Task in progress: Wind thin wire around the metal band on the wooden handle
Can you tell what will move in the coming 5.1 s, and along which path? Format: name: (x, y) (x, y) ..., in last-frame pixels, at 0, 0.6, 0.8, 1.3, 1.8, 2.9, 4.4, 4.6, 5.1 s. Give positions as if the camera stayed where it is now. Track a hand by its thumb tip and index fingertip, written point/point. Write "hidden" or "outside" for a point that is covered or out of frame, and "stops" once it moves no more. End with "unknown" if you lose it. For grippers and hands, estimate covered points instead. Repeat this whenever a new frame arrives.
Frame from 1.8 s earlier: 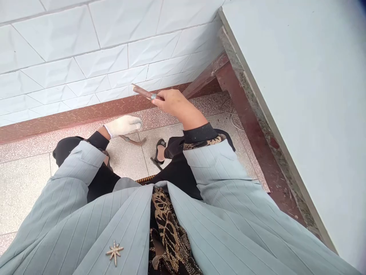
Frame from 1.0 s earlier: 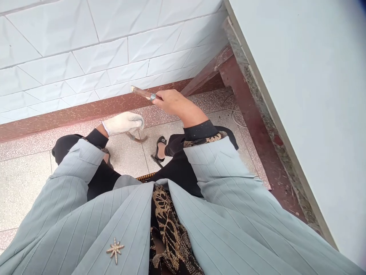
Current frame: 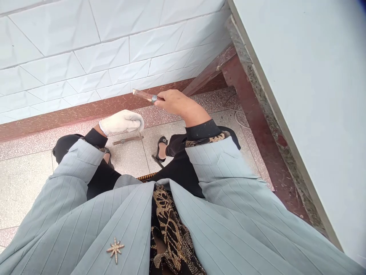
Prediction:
wooden handle with metal band: (157, 99) (163, 89) (152, 121) (157, 92) (149, 129) (164, 88) (157, 99) (157, 97) (158, 94)
coil of thin wire: (139, 125) (143, 123) (134, 112) (141, 121) (137, 116) (137, 112) (142, 121) (141, 122) (139, 119)
left hand: (142, 125)/(140, 130) (144, 123)/(143, 128) (136, 115)/(136, 119) (142, 121)/(140, 125) (138, 118)/(139, 121) (139, 113)/(140, 118) (144, 122)/(141, 127) (141, 123)/(138, 128) (141, 119)/(138, 124)
right hand: (153, 105)/(157, 107) (158, 95)/(163, 99) (151, 125)/(157, 125) (147, 93)/(156, 101) (151, 134)/(157, 132) (153, 95)/(160, 102) (149, 103)/(155, 106) (149, 101)/(156, 106) (149, 98)/(155, 102)

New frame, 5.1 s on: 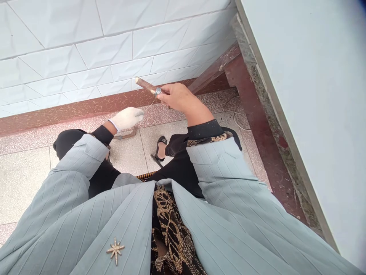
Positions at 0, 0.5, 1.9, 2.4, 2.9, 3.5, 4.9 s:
wooden handle with metal band: (160, 92) (154, 115) (168, 86) (153, 130) (163, 96) (167, 87) (151, 123)
coil of thin wire: (140, 117) (138, 105) (148, 126) (136, 103) (146, 116) (148, 119) (139, 120)
curved wooden branch: (126, 136) (126, 135) (132, 143) (130, 139) (131, 137) (133, 137) (127, 140)
left hand: (141, 117)/(139, 122) (140, 107)/(141, 110) (150, 129)/(149, 134) (138, 106)/(139, 110) (147, 118)/(147, 123) (149, 121)/(148, 126) (142, 121)/(139, 127)
right hand: (151, 96)/(156, 100) (152, 121)/(151, 123) (165, 91)/(166, 95) (155, 133)/(159, 134) (161, 103)/(166, 105) (164, 92)/(167, 97) (148, 130)/(153, 130)

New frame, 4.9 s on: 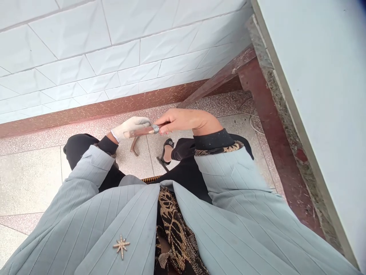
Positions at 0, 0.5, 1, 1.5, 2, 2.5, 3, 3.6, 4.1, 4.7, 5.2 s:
wooden handle with metal band: (158, 128) (160, 127) (162, 99) (160, 133) (167, 103) (171, 96) (175, 90) (176, 84) (164, 97) (155, 107) (158, 109)
curved wooden branch: (134, 144) (133, 145) (133, 146) (132, 148) (142, 142) (142, 143) (145, 143) stops
left hand: (149, 126)/(146, 131) (145, 129)/(142, 134) (149, 127)/(150, 132) (147, 127)/(147, 132) (150, 121)/(152, 126) (146, 127)/(154, 122) (153, 127)/(154, 125) (151, 124)/(152, 128) (146, 120)/(146, 124) (149, 124)/(149, 132) (149, 120)/(148, 128)
right hand: (155, 135)/(160, 135) (161, 130)/(167, 131) (154, 102)/(161, 109) (160, 139)/(164, 138) (161, 105)/(164, 110) (160, 99)/(169, 104) (165, 91)/(170, 99) (167, 83)/(172, 92) unknown

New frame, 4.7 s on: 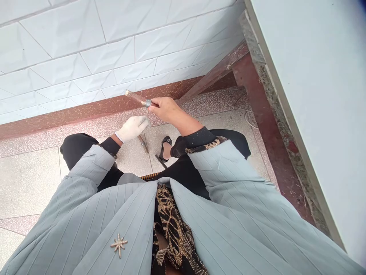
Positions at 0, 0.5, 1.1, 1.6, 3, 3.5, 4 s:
wooden handle with metal band: (152, 105) (154, 107) (154, 116) (155, 122) (154, 115) (158, 123) (154, 112)
curved wooden branch: (142, 141) (142, 141) (142, 141) (142, 141) (138, 142) (134, 147) (132, 142)
left hand: (146, 121)/(146, 129) (146, 118)/(145, 126) (145, 120)/(142, 124) (143, 126)/(142, 129) (145, 119)/(146, 121) (146, 127)/(143, 132) (145, 117)/(145, 121)
right hand: (150, 109)/(154, 111) (155, 109)/(155, 110) (149, 120)/(153, 118) (146, 126)/(152, 124) (152, 118)/(156, 121) (156, 123)/(158, 125) (152, 120)/(152, 121)

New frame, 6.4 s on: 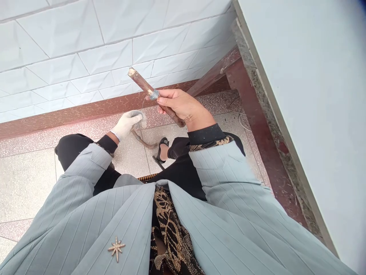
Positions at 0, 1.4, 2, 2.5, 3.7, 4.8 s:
wooden handle with metal band: (156, 96) (158, 133) (159, 114) (160, 94) (155, 135) (161, 127)
left hand: (146, 116)/(144, 118) (143, 127)/(143, 130) (143, 128)/(143, 132) (141, 121)/(142, 125) (140, 123)/(140, 126) (140, 125)/(139, 129)
right hand: (146, 96)/(143, 100) (161, 132)/(159, 132) (160, 118)/(160, 120) (155, 96)/(161, 105) (159, 134)/(161, 136) (160, 129)/(165, 128)

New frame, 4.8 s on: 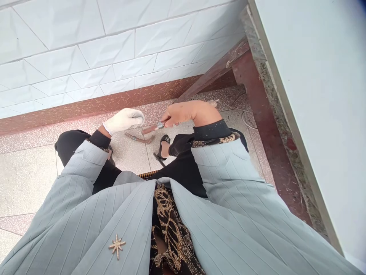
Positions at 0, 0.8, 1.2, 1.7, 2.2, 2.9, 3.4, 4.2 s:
wooden handle with metal band: (163, 124) (187, 50) (189, 57) (142, 93) (157, 118) (158, 116) (158, 90) (171, 81)
coil of thin wire: (139, 118) (138, 109) (130, 124) (137, 108) (139, 123) (135, 117) (140, 124) (139, 123)
left hand: (141, 122)/(140, 126) (143, 115)/(145, 110) (131, 127)/(134, 130) (139, 112)/(142, 102) (141, 124)/(141, 129) (136, 118)/(137, 122) (141, 126)/(142, 130) (140, 125)/(141, 127)
right hand: (161, 125)/(167, 125) (182, 58)/(176, 62) (184, 55)/(180, 67) (134, 91)/(136, 99) (158, 122)/(162, 125) (161, 118)/(164, 120) (154, 96)/(158, 101) (163, 80)/(168, 91)

